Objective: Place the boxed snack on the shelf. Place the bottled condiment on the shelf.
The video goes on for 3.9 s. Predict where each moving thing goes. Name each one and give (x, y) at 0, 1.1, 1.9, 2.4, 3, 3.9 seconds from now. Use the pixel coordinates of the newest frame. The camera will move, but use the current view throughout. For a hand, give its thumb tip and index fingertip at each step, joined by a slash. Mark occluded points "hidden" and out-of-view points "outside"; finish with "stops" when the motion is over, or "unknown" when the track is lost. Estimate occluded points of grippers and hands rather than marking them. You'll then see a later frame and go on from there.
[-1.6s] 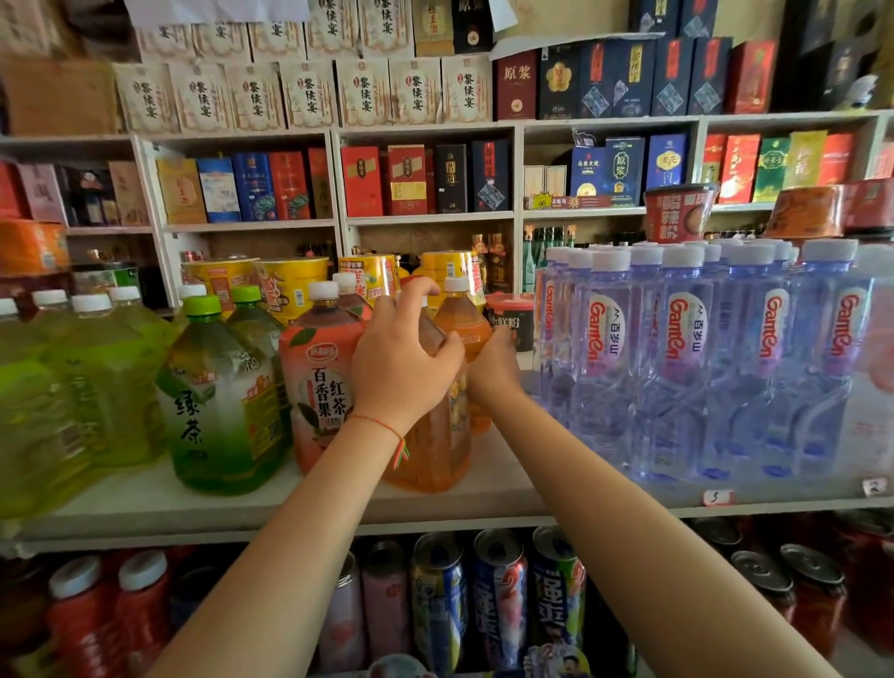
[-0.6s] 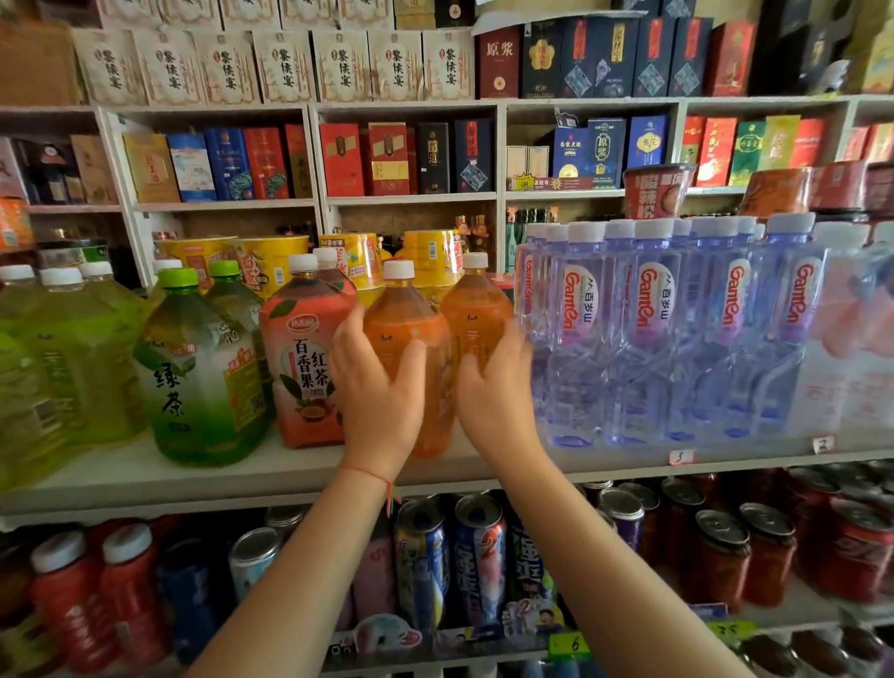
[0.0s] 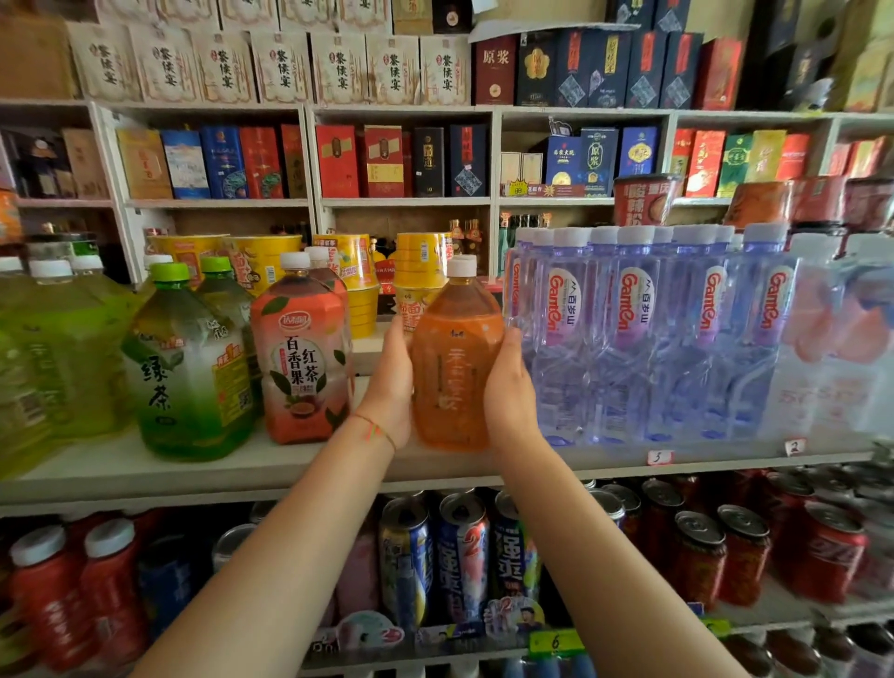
pink passion fruit tea bottle: (302, 356) (302, 356) (302, 356) (300, 346) (238, 367) (238, 373)
pink passion fruit tea bottle: (328, 284) (328, 284) (328, 284) (315, 298) (300, 315) (343, 320)
left hand: (402, 317)/(461, 342) (421, 319)/(453, 343) (423, 345)/(461, 363) (260, 343)/(277, 328) (268, 299)/(207, 235) (269, 298)/(267, 287)
right hand: (513, 321)/(482, 339) (511, 333)/(476, 348) (519, 333)/(502, 330) (269, 350)/(332, 311) (242, 403)/(279, 366) (296, 326)/(364, 314)

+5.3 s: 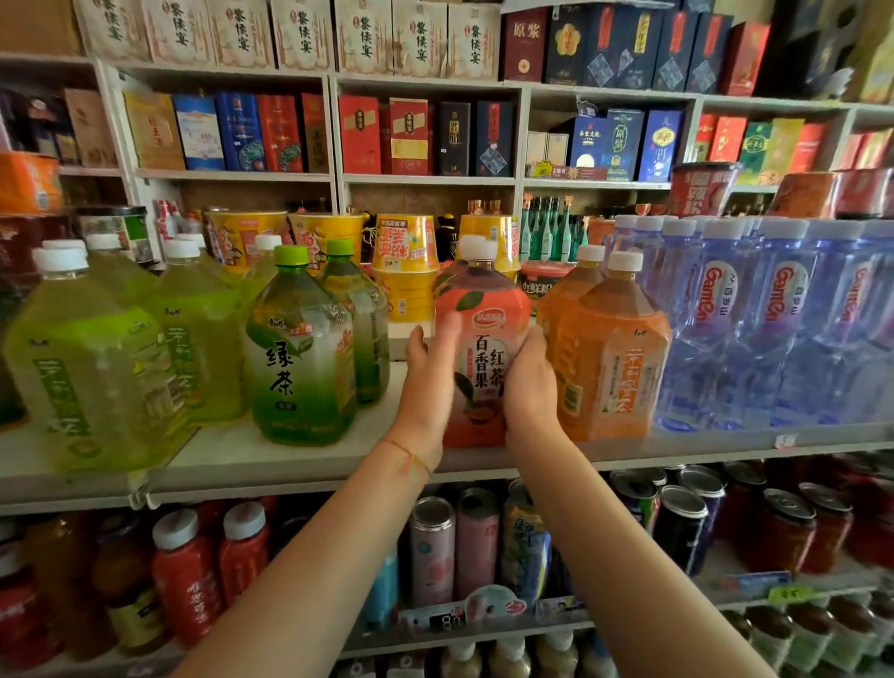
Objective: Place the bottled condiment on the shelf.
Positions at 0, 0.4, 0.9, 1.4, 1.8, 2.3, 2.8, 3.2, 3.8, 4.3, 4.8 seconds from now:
pink passion fruit tea bottle: (481, 352) (484, 352) (504, 355) stops
pink passion fruit tea bottle: (457, 277) (459, 275) (471, 279) (464, 309) stops
green tea bottle with green cap: (299, 356) (299, 356) (299, 356) (299, 356) (304, 356) (267, 362) (268, 360) (292, 363) (351, 358) (363, 358) (368, 359)
green tea bottle with green cap: (356, 324) (356, 324) (356, 324) (356, 324) (349, 319) (348, 327) (353, 336) (364, 335) (311, 297) (329, 293) (334, 292)
left hand: (468, 309)/(452, 321) (437, 308)/(491, 317) (454, 317)/(510, 330) (352, 319)/(309, 290) (323, 338)/(246, 268) (278, 352)/(196, 275) (280, 356)/(201, 288) (312, 364)/(228, 296) (263, 316)/(339, 327) (304, 309)/(357, 328) (317, 309)/(370, 329)
right hand: (535, 324)/(488, 337) (537, 315)/(496, 342) (558, 321)/(511, 341) (419, 370)/(408, 304) (351, 356)/(381, 322) (326, 338)/(383, 323) (310, 357)/(364, 326) (381, 355)/(385, 327) (384, 325)/(386, 343) (415, 319)/(415, 353) (423, 325)/(415, 356)

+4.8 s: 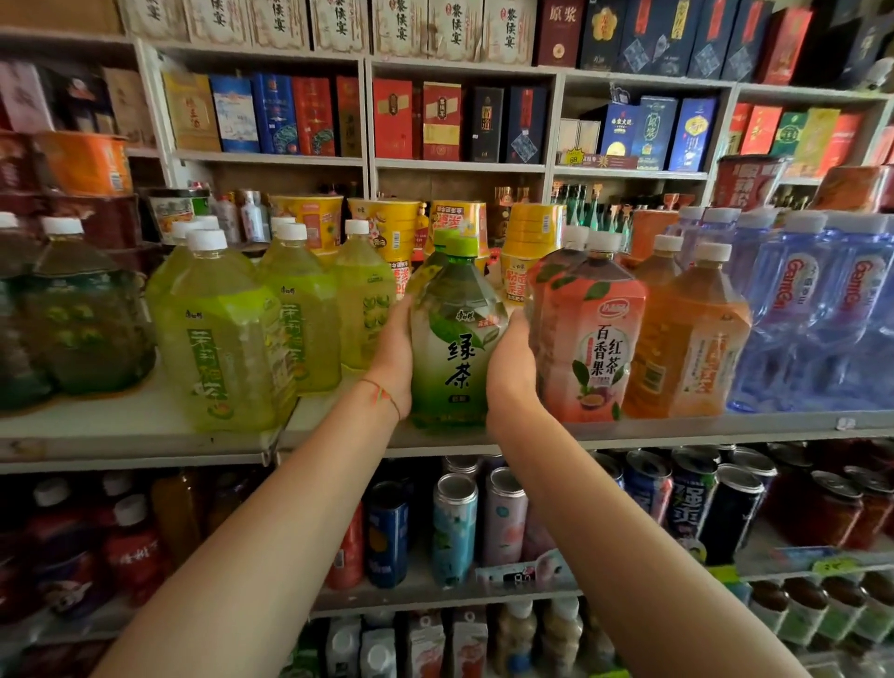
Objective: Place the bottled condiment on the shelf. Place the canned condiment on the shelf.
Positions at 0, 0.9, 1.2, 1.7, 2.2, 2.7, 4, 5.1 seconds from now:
green tea bottle with green cap: (426, 277) (418, 295) (414, 302) stops
yellow-green tea bottle with white cap: (299, 315) (299, 315) (299, 315) (291, 315) (248, 318) (255, 318) (212, 342) (342, 344)
yellow-green tea bottle with white cap: (223, 343) (223, 343) (229, 340) (122, 342) (104, 345) stops
yellow-green tea bottle with white cap: (362, 301) (362, 301) (362, 301) (362, 301) (362, 301) (359, 297) (327, 313) (319, 279)
left hand: (415, 292)/(459, 312) (394, 295)/(400, 293) (284, 318)/(186, 243) (178, 317)/(62, 239) (224, 338)/(218, 278) (303, 297)/(281, 254) (280, 329)/(245, 282) (289, 311)/(340, 312)
right hand: (516, 309)/(495, 339) (441, 315)/(470, 250) (327, 352)/(344, 296) (244, 333)/(346, 302) (255, 339)/(311, 311) (331, 307)/(403, 283) (314, 348)/(331, 301) (360, 309)/(382, 315)

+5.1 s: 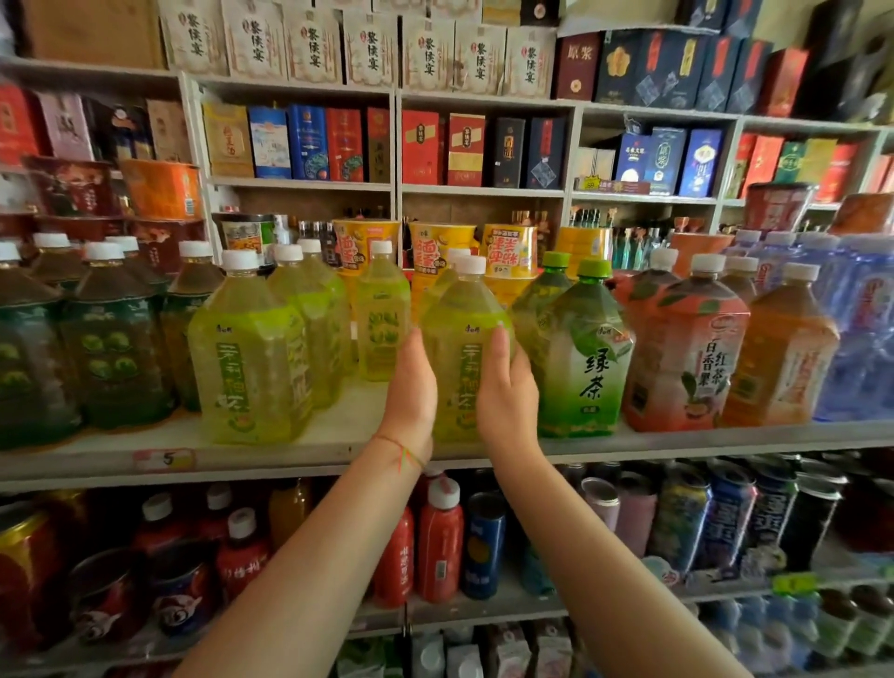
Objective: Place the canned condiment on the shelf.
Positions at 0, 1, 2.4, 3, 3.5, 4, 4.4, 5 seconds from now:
yellow-green tea bottle with white cap: (249, 356) (249, 356) (258, 352) (253, 356) (252, 354) (255, 354) (250, 356) (347, 357)
yellow-green tea bottle with white cap: (381, 315) (381, 315) (387, 318) (378, 330) (375, 330) (372, 329) (375, 330) (373, 288)
left hand: (416, 325)/(453, 327) (374, 318)/(387, 317) (296, 333)/(269, 287) (294, 332)/(267, 288) (296, 334)/(270, 287) (297, 337)/(270, 288) (285, 334)/(213, 287) (367, 365)/(314, 324)
right hand: (498, 323)/(495, 330) (415, 339)/(417, 293) (358, 329)/(419, 313) (350, 339)/(412, 320) (400, 344)/(423, 323) (332, 305)/(399, 265) (345, 272)/(398, 265) (372, 249)/(365, 273)

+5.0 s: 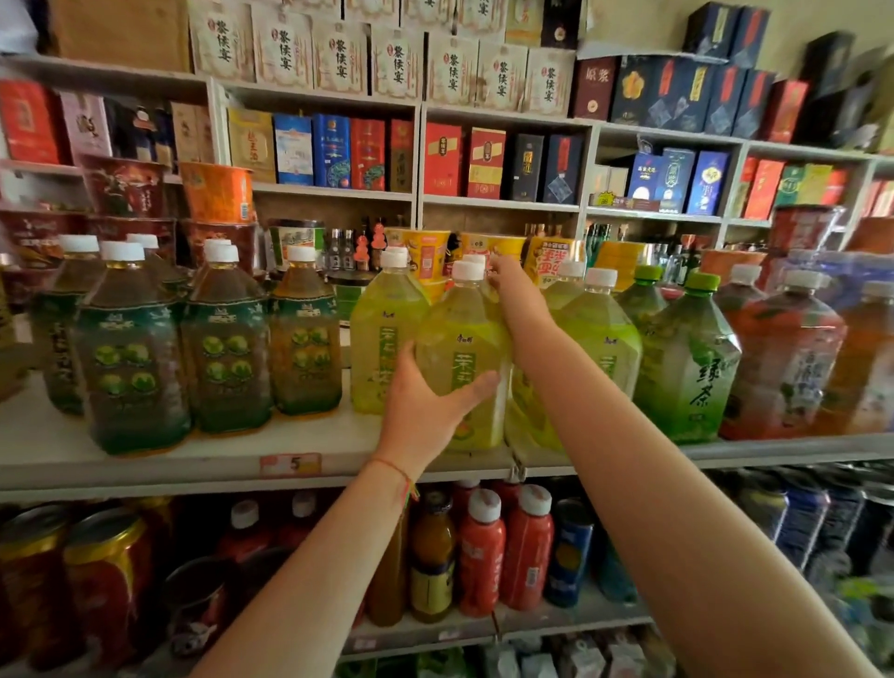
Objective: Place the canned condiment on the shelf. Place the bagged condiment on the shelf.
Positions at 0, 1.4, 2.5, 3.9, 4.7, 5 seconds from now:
yellow-green tea bottle with white cap: (464, 363) (473, 368) (492, 370) stops
yellow-green tea bottle with white cap: (483, 296) hidden (469, 295) (452, 320) stops
yellow-green tea bottle with white cap: (388, 335) (388, 335) (388, 335) (375, 334) (332, 344) (329, 344)
left hand: (496, 371)/(423, 331) (435, 320)/(483, 337) (445, 317)/(497, 336) (354, 330)/(333, 280) (286, 330)/(296, 276) (336, 283)/(323, 244)
right hand: (487, 259)/(474, 282) (534, 343)/(500, 358) (535, 326)/(495, 348) (337, 350)/(417, 282) (292, 365)/(376, 283) (307, 371)/(383, 302)

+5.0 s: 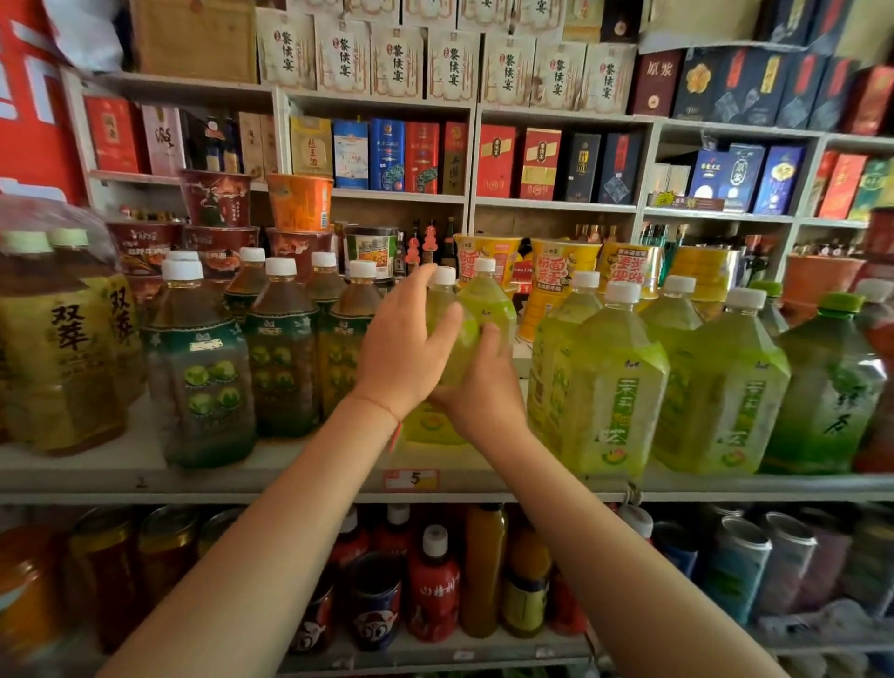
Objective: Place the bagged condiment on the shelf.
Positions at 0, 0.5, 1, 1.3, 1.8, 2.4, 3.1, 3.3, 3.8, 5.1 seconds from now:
yellow-green tea bottle with white cap: (440, 361) (434, 370) (424, 374) (422, 378) (413, 383) (415, 383) (483, 382) (479, 381) (487, 384) (492, 387)
yellow-green tea bottle with white cap: (487, 310) (481, 319) (479, 315) (477, 318) (473, 343) (476, 347) (462, 307) (459, 307) (467, 309) (451, 347)
left hand: (455, 302)/(439, 263) (442, 280)/(421, 276) (431, 292)/(406, 284) (430, 285)/(401, 283) (429, 287)/(404, 298) (434, 339)/(399, 309) (437, 319)/(486, 337) (439, 322)/(484, 345) (449, 325)/(491, 351) (313, 341)/(308, 290)
right hand: (416, 386)/(486, 317) (473, 336)/(514, 311) (478, 328)/(522, 296) (479, 333)/(518, 298) (450, 353)/(501, 308) (475, 339)/(518, 304) (541, 340)/(517, 361) (536, 334)/(522, 349) (551, 351)/(508, 369) (314, 370)/(406, 302)

